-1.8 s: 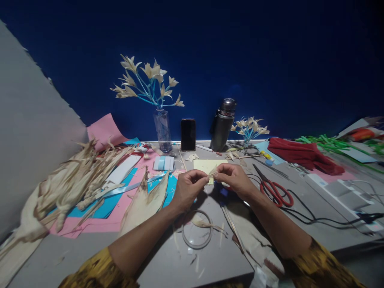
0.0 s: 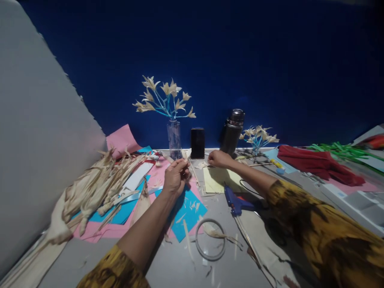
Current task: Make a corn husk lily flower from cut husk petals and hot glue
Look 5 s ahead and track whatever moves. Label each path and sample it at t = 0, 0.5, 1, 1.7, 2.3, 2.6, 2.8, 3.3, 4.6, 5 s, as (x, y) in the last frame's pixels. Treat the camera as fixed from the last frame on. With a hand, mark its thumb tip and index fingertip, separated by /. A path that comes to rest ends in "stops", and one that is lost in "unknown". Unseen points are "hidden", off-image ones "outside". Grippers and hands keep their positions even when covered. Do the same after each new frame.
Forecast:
corn husk lily flower: (187, 155) (187, 157) (186, 159) (194, 164) (196, 168) (191, 160) (193, 160) (196, 164) stops
left hand: (188, 161)/(185, 162) (190, 163)/(186, 165) (188, 164)/(186, 166) (198, 168)/(196, 172) (201, 171)/(198, 172) (195, 165)/(191, 167) (196, 165)/(193, 167) (197, 168)/(195, 170) (201, 168)/(197, 169) (202, 170)/(197, 172)
right hand: (212, 163)/(210, 164) (206, 160)/(205, 160) (203, 163)/(202, 162) (202, 165)/(203, 166) (205, 165)/(207, 167) (206, 166)/(206, 170) (206, 168)/(205, 168) (204, 167)/(206, 170) (204, 166)/(208, 168) (208, 171)/(207, 164)

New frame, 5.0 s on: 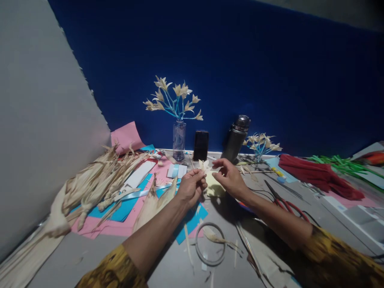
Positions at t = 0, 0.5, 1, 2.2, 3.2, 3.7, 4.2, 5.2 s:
corn husk lily flower: (203, 166) (206, 170) (207, 173) (209, 168) (189, 154) (189, 157) (190, 158) (206, 163)
cut corn husk petal: hidden hidden hidden hidden hidden (204, 169) (205, 167) (210, 173)
left hand: (207, 172)/(201, 174) (210, 175)/(206, 177) (210, 178)/(209, 180) (210, 175)/(208, 177) (192, 162)/(186, 166) (191, 164)/(187, 168) (192, 164)/(187, 169) (209, 169)/(204, 172)
right hand: (212, 173)/(212, 166) (215, 170)/(215, 173) (216, 174)/(216, 176) (224, 163)/(225, 167) (219, 169)/(218, 171) (211, 168)/(210, 166) (209, 168)/(207, 166) (212, 170)/(213, 170)

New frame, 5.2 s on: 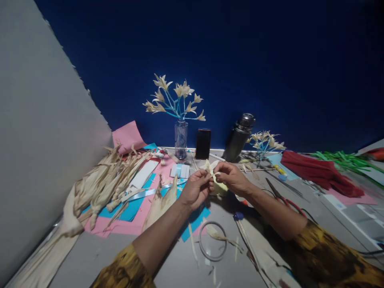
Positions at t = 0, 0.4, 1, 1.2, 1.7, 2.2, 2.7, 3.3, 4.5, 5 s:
corn husk lily flower: (209, 167) (212, 169) (213, 169) (214, 170) (216, 172) (216, 172) (215, 171) (205, 163) (191, 159) (197, 160)
left hand: (213, 174)/(208, 176) (213, 175)/(210, 177) (215, 176)/(210, 178) (214, 177)/(211, 177) (215, 180)/(213, 182) (216, 180)/(213, 181) (215, 179)/(210, 179) (205, 169)/(201, 171) (193, 165)/(191, 169) (200, 166)/(198, 166)
right hand: (215, 174)/(216, 173) (215, 177)/(218, 179) (223, 173)/(227, 180) (222, 173)/(224, 180) (220, 176)/(225, 182) (221, 176)/(225, 183) (221, 177)/(222, 182) (226, 171)/(226, 175) (210, 160)/(213, 162) (209, 171)/(208, 164)

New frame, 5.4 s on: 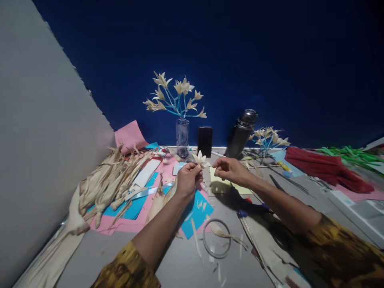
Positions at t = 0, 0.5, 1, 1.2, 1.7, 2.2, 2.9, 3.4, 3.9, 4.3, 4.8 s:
corn husk lily flower: (201, 161) (204, 168) (206, 165) (207, 167) (208, 167) (209, 165) (188, 159) (190, 160) stops
cut corn husk petal: (206, 164) (206, 164) (206, 164) (206, 164) (206, 164) (206, 164) (206, 164) (204, 163) (202, 161) (210, 164) (212, 153)
left hand: (203, 165)/(199, 169) (206, 172)/(203, 173) (207, 170)/(206, 172) (209, 172)/(208, 174) (211, 172)/(208, 175) (215, 170)/(213, 174) (194, 163)/(191, 168) stops
right hand: (215, 174)/(214, 169) (213, 174)/(207, 172) (215, 168)/(217, 172) (214, 169)/(215, 172) (217, 170)/(219, 173) (214, 184)/(222, 188) (215, 160)/(215, 162) (204, 166)/(204, 167) (207, 167)/(203, 166) (212, 163)/(212, 163) (214, 156)/(215, 156)

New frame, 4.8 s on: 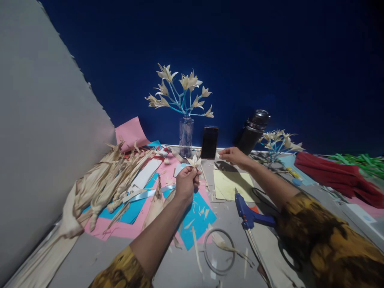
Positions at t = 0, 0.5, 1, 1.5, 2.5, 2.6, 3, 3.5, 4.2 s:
corn husk lily flower: (195, 162) (196, 163) (209, 164) (223, 174) (221, 174) (222, 175) (230, 188) (229, 209) (235, 201)
cut corn husk petal: (217, 155) (217, 163) (222, 175) (226, 180) (233, 182) (232, 182) hidden hidden hidden
left hand: (199, 167)/(196, 173) (200, 167)/(198, 173) (211, 170)/(210, 174) (225, 180)/(221, 184) (227, 184)/(219, 184) (227, 186)/(218, 185) (233, 199)/(228, 195) (229, 214)/(226, 210) (241, 217)/(236, 213)
right hand: (219, 159)/(219, 159) (216, 159)/(222, 160) (226, 177)/(228, 180) (226, 180)/(225, 179) (235, 185)/(235, 179) (234, 187)/(235, 182) (233, 196)/(233, 197) (234, 209)/(235, 214) (237, 214)/(239, 208)

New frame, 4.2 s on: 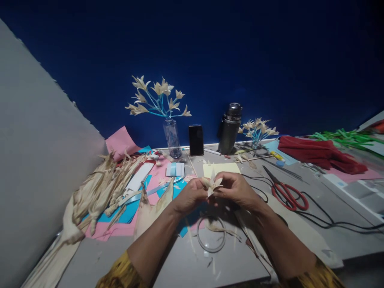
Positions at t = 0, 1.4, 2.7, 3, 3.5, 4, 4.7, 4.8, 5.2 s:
corn husk lily flower: (212, 184) (212, 186) (214, 177) (214, 177) (209, 171) (209, 174) (212, 181) stops
left hand: (217, 196)/(215, 195) (215, 197)/(212, 193) (219, 186)/(216, 186) (219, 186)/(217, 184) (215, 180)/(211, 181) (214, 182)/(211, 179) (216, 186)/(210, 186) (216, 186)/(210, 186) (217, 185)/(215, 183)
right hand: (212, 193)/(216, 189) (213, 195)/(216, 194) (220, 176)/(221, 182) (219, 178)/(220, 185) (218, 179)/(217, 181) (217, 186)/(218, 180) (220, 189)/(221, 184) (220, 188)/(221, 184) (221, 181)/(221, 184)

